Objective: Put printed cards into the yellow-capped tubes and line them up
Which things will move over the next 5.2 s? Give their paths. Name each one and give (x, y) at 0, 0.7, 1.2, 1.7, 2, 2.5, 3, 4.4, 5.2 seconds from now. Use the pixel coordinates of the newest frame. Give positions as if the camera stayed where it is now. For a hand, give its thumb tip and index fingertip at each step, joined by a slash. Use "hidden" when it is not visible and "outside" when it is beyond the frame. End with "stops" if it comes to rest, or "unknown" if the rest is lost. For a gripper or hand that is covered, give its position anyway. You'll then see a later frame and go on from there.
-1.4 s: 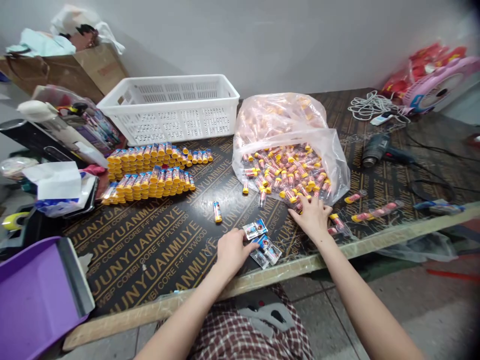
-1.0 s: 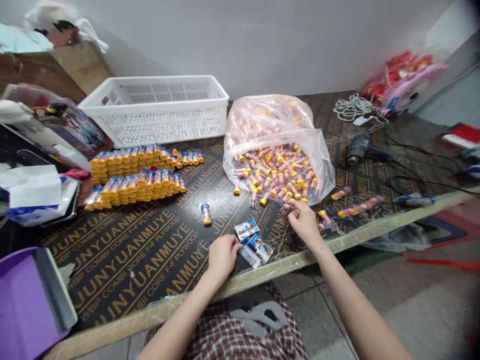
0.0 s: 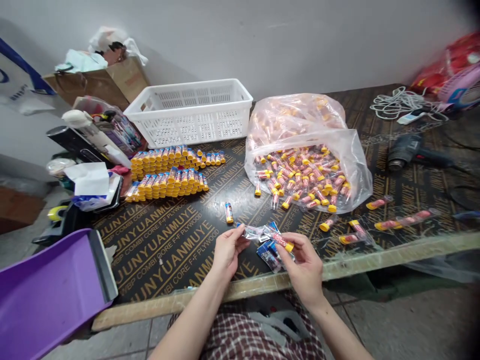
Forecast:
clear yellow-capped tube: (281, 241) (259, 247) (265, 258) (265, 258) (263, 257) (237, 227) (223, 209) stops
blue printed card sleeve: (253, 233) (244, 228) (263, 250) (263, 251) (261, 250) (237, 223) (223, 207) stops
clear yellow-capped tube: (349, 239) (349, 239) (349, 239) (349, 239) (349, 239) (349, 239) (349, 239) (333, 244) (331, 245)
left hand: (247, 225)/(246, 231) (254, 232)/(248, 227) (267, 248)/(269, 257) stops
right hand: (279, 247)/(281, 239) (272, 260)/(261, 246) (273, 272)/(265, 232) (272, 274)/(269, 231) (272, 274)/(271, 231) (298, 258)/(301, 234) (371, 241)/(374, 231) (332, 244)/(332, 229) (367, 232)/(364, 224)

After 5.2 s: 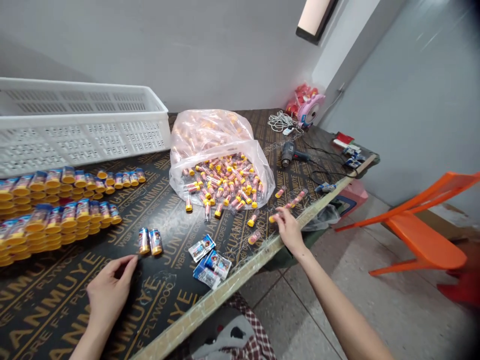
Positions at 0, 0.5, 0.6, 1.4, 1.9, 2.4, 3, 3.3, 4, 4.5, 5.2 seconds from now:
clear yellow-capped tube: (277, 217) (281, 214) (294, 219) (258, 227) (233, 233) stops
clear yellow-capped tube: (281, 192) (281, 192) (281, 192) (281, 192) (281, 192) (281, 192) (280, 208) (272, 206) (278, 209) (295, 200) (295, 200)
clear yellow-capped tube: (290, 205) (290, 205) (290, 205) (290, 205) (290, 205) (290, 205) (290, 205) (290, 205) (290, 205) (303, 198) (314, 191)
clear yellow-capped tube: hidden hidden hidden (217, 213) (218, 224) (216, 231) stops
right hand: (276, 215)/(273, 210) (287, 208)/(283, 207) (292, 205)/(291, 203) (216, 217)/(212, 214) (215, 216)/(214, 215) (275, 179)/(278, 176) (275, 212)/(271, 214) (274, 200)/(273, 205) (277, 207)/(274, 208) (304, 193)/(305, 195) (310, 186)/(314, 181)

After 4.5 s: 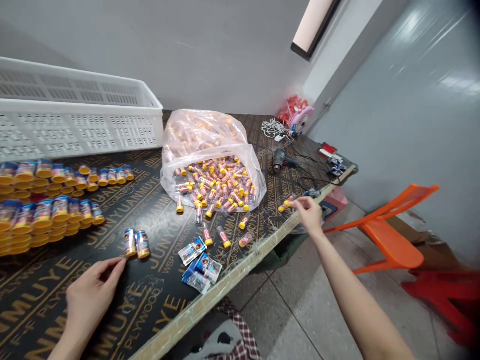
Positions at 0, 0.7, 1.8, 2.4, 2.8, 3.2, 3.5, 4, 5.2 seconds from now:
clear yellow-capped tube: (224, 238) (224, 238) (224, 238) (224, 238) (224, 238) (225, 237) (225, 238) (221, 244) (185, 269)
blue printed card sleeve: hidden hidden hidden hidden hidden hidden (192, 268) (189, 272) (160, 265)
clear yellow-capped tube: (246, 240) (246, 240) (271, 217) stops
clear yellow-capped tube: (293, 204) (303, 197) (299, 202) stops
left hand: (124, 261)/(124, 262) (126, 260)/(123, 261) (125, 260)/(126, 261) (171, 261)/(174, 259) (192, 252)/(186, 246) (189, 250)/(189, 240) (190, 274)/(187, 276) (184, 272)/(186, 277) (151, 258)/(150, 265)
right hand: (293, 200)/(293, 201) (298, 193)/(302, 188) (269, 213)/(272, 201) (231, 228)/(233, 215) (228, 233)/(222, 220) (225, 236)/(219, 230) (228, 232)/(224, 221) (215, 249)/(223, 230) (197, 285)/(181, 278)

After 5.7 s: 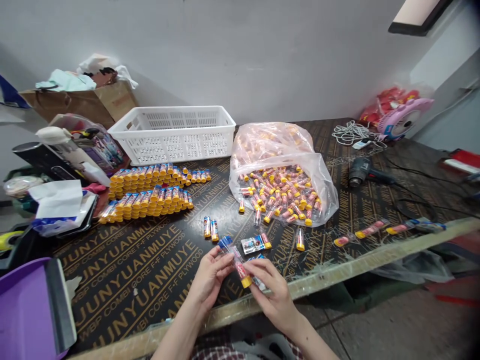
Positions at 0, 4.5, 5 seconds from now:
clear yellow-capped tube: (241, 270) (200, 231) (200, 231)
blue printed card sleeve: (229, 248) (200, 229) (200, 229)
clear yellow-capped tube: (366, 231) (371, 205) (360, 207)
right hand: (255, 282)/(244, 266) (361, 203)/(363, 200) (353, 212)/(354, 202)

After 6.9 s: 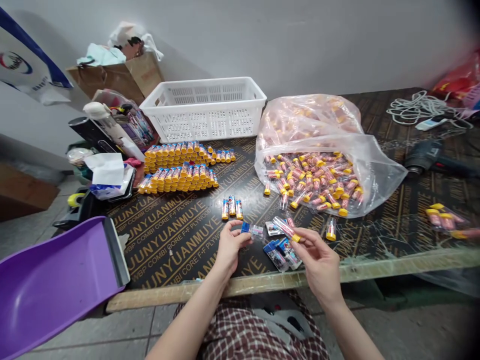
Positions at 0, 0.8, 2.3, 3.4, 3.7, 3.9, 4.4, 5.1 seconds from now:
clear yellow-capped tube: (287, 230) (260, 241) (235, 229) (222, 213) (218, 211) stops
blue printed card sleeve: (252, 231) (247, 228) (234, 224) (222, 210) stops
clear yellow-capped tube: (267, 187) (267, 187) (267, 187) (271, 189) (272, 190) (276, 205) (303, 224) (282, 238)
blue printed card sleeve: hidden hidden hidden hidden (273, 246) (273, 250) (276, 247) (253, 227)
left hand: (254, 233)/(244, 226) (241, 220)/(242, 223) (239, 216)/(233, 219) (231, 204)/(232, 197) (274, 249)/(267, 248) (269, 245)/(267, 251) (272, 236)/(262, 238) (244, 222)/(247, 220)
right hand: (293, 242)/(294, 232) (274, 256)/(264, 246) (253, 234)/(253, 206) (249, 194)/(252, 185) (271, 195)/(266, 183) (284, 213)/(279, 198) (309, 233)/(311, 226) (292, 254)/(288, 240)

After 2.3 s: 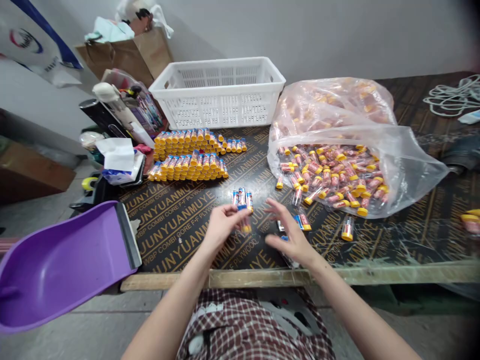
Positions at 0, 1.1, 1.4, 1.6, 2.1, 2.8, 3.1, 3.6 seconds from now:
clear yellow-capped tube: (245, 222) (232, 205) (228, 202) stops
blue printed card sleeve: (245, 217) (231, 201) stops
clear yellow-capped tube: (280, 181) (284, 183) (285, 184) (290, 200) (318, 222) (295, 235) (288, 241) (286, 246)
blue printed card sleeve: hidden hidden (283, 241) (282, 245) (288, 244) (264, 222) (265, 225) (285, 230)
left hand: (251, 210)/(244, 211) (241, 196)/(243, 189) (284, 245)/(277, 243) (278, 240)/(276, 246) (284, 232)/(272, 233) (254, 215)/(258, 214) (256, 213)/(258, 213) (291, 233)/(288, 237)
right hand: (265, 229)/(266, 200) (261, 187)/(264, 177) (284, 189)/(279, 176) (298, 208)/(294, 192) (326, 232)/(328, 225) (307, 252)/(304, 239) (296, 258)/(293, 241) (295, 256)/(307, 225)

